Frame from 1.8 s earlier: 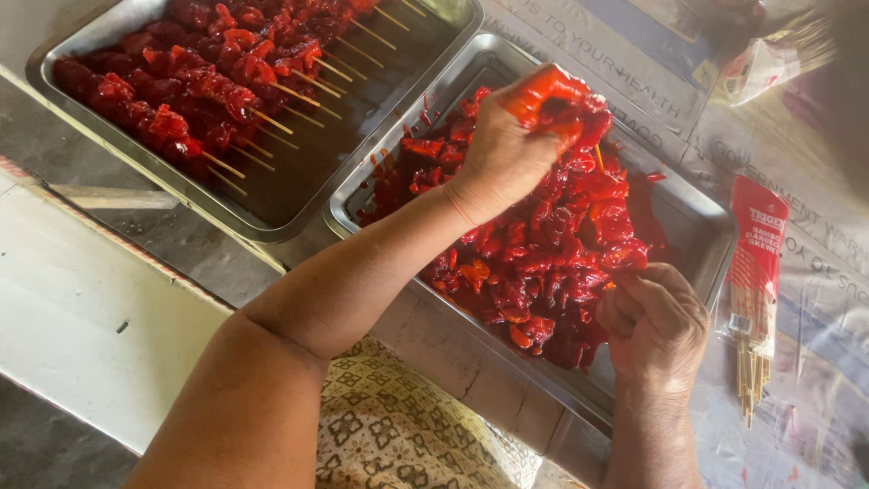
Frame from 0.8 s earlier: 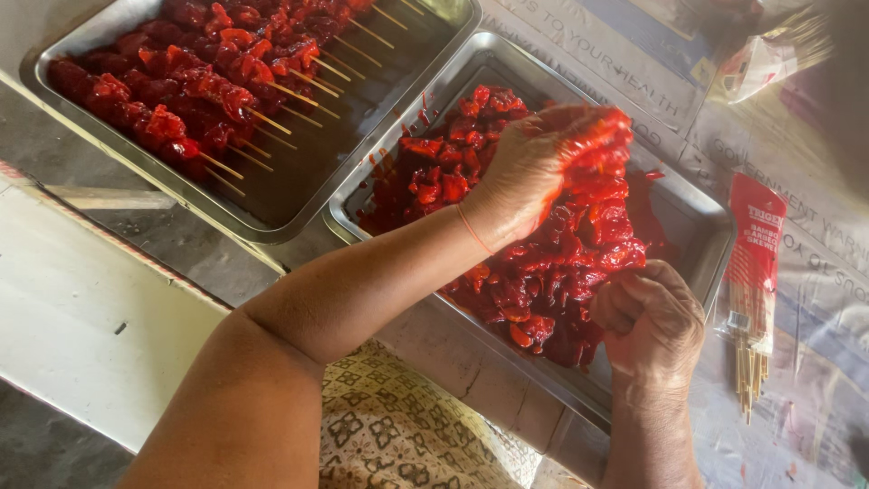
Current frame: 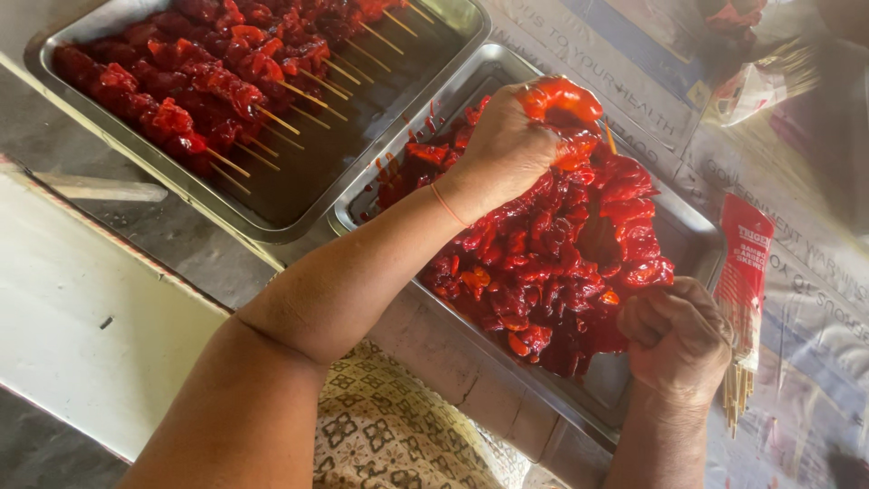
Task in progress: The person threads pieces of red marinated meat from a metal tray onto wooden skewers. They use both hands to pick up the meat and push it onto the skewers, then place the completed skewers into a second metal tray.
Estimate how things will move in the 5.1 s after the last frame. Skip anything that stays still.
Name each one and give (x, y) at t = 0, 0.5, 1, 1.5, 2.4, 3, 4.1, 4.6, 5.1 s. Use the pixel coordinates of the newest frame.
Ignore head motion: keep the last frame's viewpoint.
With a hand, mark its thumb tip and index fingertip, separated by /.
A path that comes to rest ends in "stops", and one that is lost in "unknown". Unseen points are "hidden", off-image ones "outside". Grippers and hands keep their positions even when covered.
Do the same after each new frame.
wooden skewer loaded with red meat: (633, 224) (621, 227) (624, 229) (619, 228) (620, 229) (760, 231) (762, 239) (764, 240) (718, 208)
red marinated meat piece: (573, 139) (565, 130) (574, 134) (582, 149) (614, 176) (775, 188) hidden hidden (728, 144)
left hand: (589, 139)/(598, 116) (574, 125)/(592, 96) (582, 129)/(599, 90) (581, 131)/(610, 88) (617, 156)/(636, 143) (584, 223)/(597, 205) (566, 261)/(552, 259) (556, 227)/(551, 235) (579, 155)/(582, 151)
right hand: (668, 297)/(663, 301) (666, 301)/(660, 296) (672, 303)/(663, 294) (651, 296)/(644, 289) (637, 288)/(643, 301) (740, 285)/(753, 322) (747, 288)/(756, 315) (748, 293)/(750, 301) (720, 286)/(735, 301)

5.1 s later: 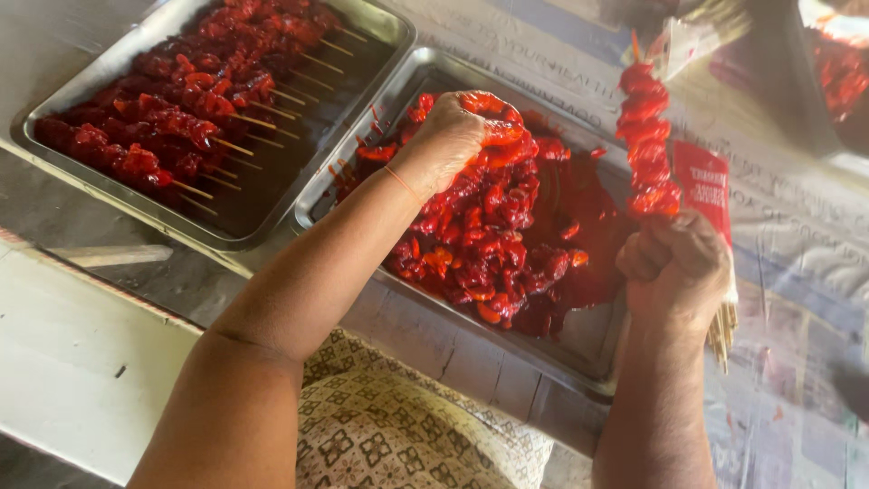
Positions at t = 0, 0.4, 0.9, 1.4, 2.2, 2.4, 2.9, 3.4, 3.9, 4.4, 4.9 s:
wooden skewer loaded with red meat: (648, 147) (617, 157) (625, 157) (634, 160) (588, 165) (561, 185) (551, 190) (551, 191) (543, 188) (540, 187) (535, 181)
red marinated meat piece: (641, 84) (600, 103) (607, 108) (619, 111) (566, 114) (532, 139) (520, 147) (520, 147) (524, 151) stops
red marinated meat piece: hidden hidden hidden hidden (477, 119) (475, 116) (474, 95) (475, 91) (482, 101) (497, 112) (499, 110)
left hand: (515, 126)/(517, 122) (491, 108)/(495, 102) (477, 150)/(468, 154) (516, 248)/(518, 257) (468, 102)/(477, 87) (468, 95)/(475, 78) (466, 68)/(489, 73) (474, 82)/(500, 81) (482, 86)/(506, 89) (496, 101)/(516, 103) (496, 88)/(521, 88)
right hand: (668, 220)/(683, 230) (646, 226)/(649, 228) (648, 235)/(644, 240) (652, 228)/(649, 228) (624, 236)/(621, 236) (605, 241)/(599, 242) (600, 248)/(604, 257) (595, 247)/(591, 249) (586, 247)/(578, 243) (581, 248)/(575, 242) (572, 246)/(565, 242)

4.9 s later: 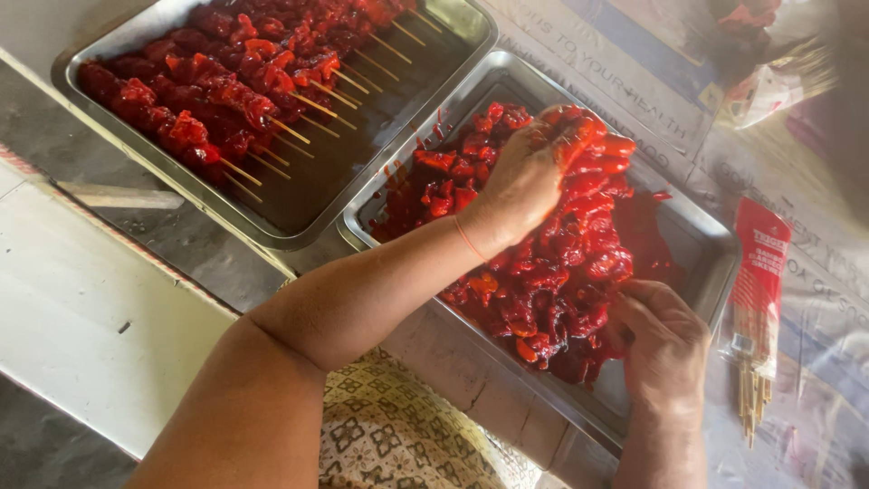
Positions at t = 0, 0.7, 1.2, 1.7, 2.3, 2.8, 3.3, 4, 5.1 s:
wooden skewer loaded with red meat: (595, 217) (614, 176) (369, 62) (334, 12) outside (280, 16) stops
thin bamboo skewer: hidden hidden hidden hidden hidden hidden hidden (736, 401) (810, 381)
red marinated meat piece: (587, 187) (614, 135) (371, 38) (329, 4) hidden hidden hidden hidden hidden
red marinated meat piece: (581, 140) (605, 99) (344, 16) outside hidden hidden hidden hidden hidden
left hand: (586, 118)/(609, 122) (557, 207)/(566, 168) (568, 234)/(573, 215) (547, 228)/(549, 214) (559, 232)/(555, 223) (551, 222)/(543, 215) (541, 220)/(538, 189) (535, 204)/(540, 186) (597, 192)/(602, 188)
right hand: (623, 295)/(615, 288) (664, 281)/(658, 269) (491, 124)/(488, 127) (425, 52)/(426, 49) (347, 67)/(345, 45) (667, 271)/(678, 251) (770, 407)/(766, 410) (737, 465)/(744, 454) (780, 464)/(782, 450)

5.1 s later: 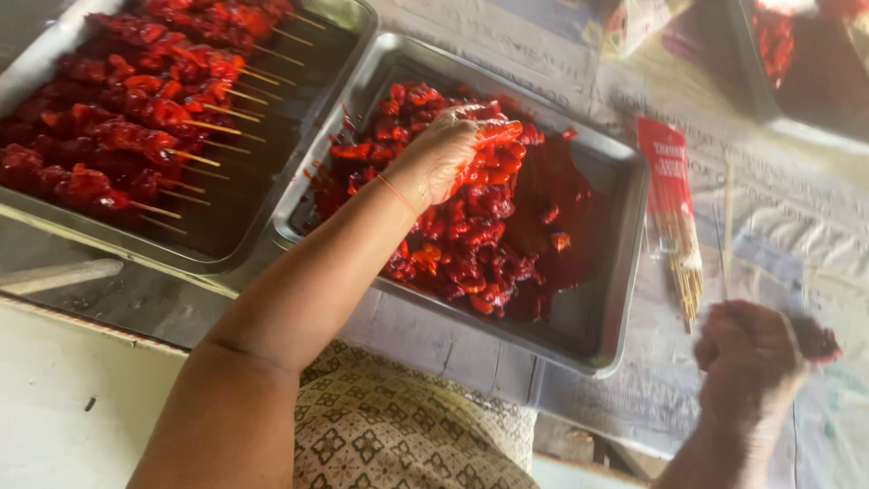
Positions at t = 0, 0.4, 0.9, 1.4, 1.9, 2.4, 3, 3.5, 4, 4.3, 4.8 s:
thin bamboo skewer: (726, 244) (536, 144) (511, 177) (509, 176) (500, 181) (497, 182) (490, 200) (513, 184) (512, 184) (499, 182) (497, 188)
red marinated meat piece: (489, 149) (463, 105) (468, 92) (465, 85) (462, 89) (468, 92) (473, 104) (503, 128) (492, 114) (481, 116) (483, 130)
left hand: (506, 127)/(511, 123) (463, 62)/(492, 80) (465, 57)/(484, 63) (466, 62)/(485, 61) (454, 71)/(468, 74) (457, 71)/(481, 79) (465, 84)/(497, 96) (485, 95)/(515, 113) (506, 118)/(510, 91) (488, 105)/(491, 77) (495, 136)/(495, 83)
right hand: (720, 322)/(718, 311) (580, 222)/(568, 212) (561, 242)/(554, 231) (558, 245)/(551, 233) (542, 248)/(536, 240) (535, 252)/(530, 241) (515, 258)/(509, 250) (538, 247)/(534, 236) (539, 244)/(535, 234) (531, 245)/(525, 233) (526, 245)/(518, 236)

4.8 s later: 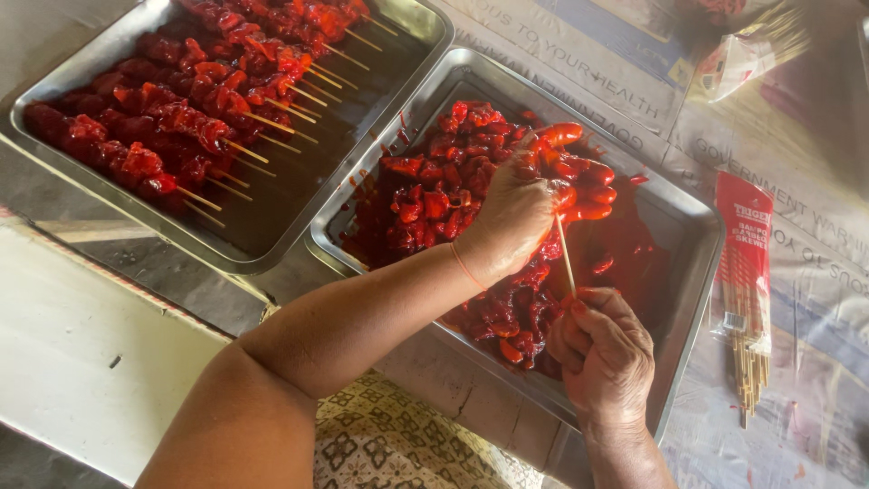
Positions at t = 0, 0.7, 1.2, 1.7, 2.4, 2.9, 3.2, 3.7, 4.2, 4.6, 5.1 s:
thin bamboo skewer: (563, 242) (562, 244) (567, 242) (621, 218) (656, 212) (727, 217) (735, 212) (734, 215) (721, 215) (687, 210) (659, 204)
red marinated meat piece: (559, 179) (554, 168) (570, 198) (619, 257) (660, 237) (721, 237) (727, 232) (728, 236) (715, 237) (686, 239) (661, 236)
left hand: (571, 187)/(582, 133) (546, 130)/(575, 137) (575, 165)/(594, 176) (593, 214)/(615, 219) (547, 197)/(560, 186) (508, 234)/(505, 237) (534, 212)/(529, 220) (542, 246)/(543, 245) (519, 195)/(510, 196) (524, 143)/(537, 137) (520, 150)/(535, 132)
right hand: (584, 307)/(577, 297) (587, 310)/(582, 299) (584, 308)/(581, 296) (636, 303)/(636, 295) (670, 285)/(665, 277) (718, 294)/(716, 288) (721, 291)/(720, 283) (721, 291)/(719, 286) (711, 294)/(708, 286) (689, 290)/(689, 285) (670, 289)/(671, 279)

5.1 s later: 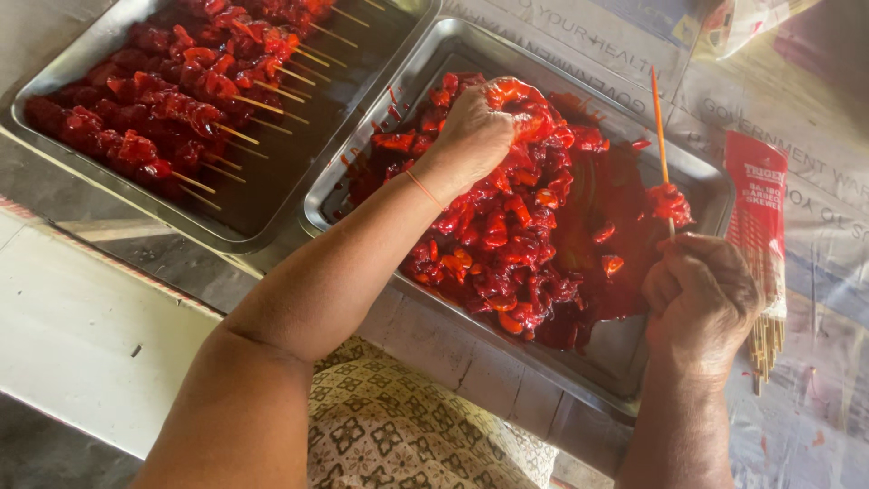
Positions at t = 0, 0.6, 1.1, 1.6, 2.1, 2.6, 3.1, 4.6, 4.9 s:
thin bamboo skewer: (665, 170) (590, 203) (594, 204) (592, 204) (592, 205) (586, 203) (590, 203) (572, 211) (586, 211)
red marinated meat piece: (668, 204) (607, 231) (610, 231) (608, 231) (603, 232) (595, 230) (597, 231) (576, 230) (587, 230)
red marinated meat piece: (532, 120) (530, 119) (540, 125) (537, 127) (543, 135) (544, 130) (560, 137) (564, 148) (568, 143)
left hand: (521, 124)/(535, 105) (529, 107)/(543, 102) (540, 117)/(550, 117) (537, 118)/(550, 108) (544, 112)/(555, 112) (551, 111)/(563, 113) (533, 88)/(587, 117) (566, 138)/(590, 144) (582, 162)/(593, 136)
right hand: (679, 259)/(680, 249) (637, 271)/(630, 259) (640, 271)/(631, 260) (635, 272)/(628, 260) (628, 271)/(625, 263) (621, 266)/(615, 264) (624, 267)/(616, 266) (591, 273)/(588, 261) (600, 271)/(597, 261)

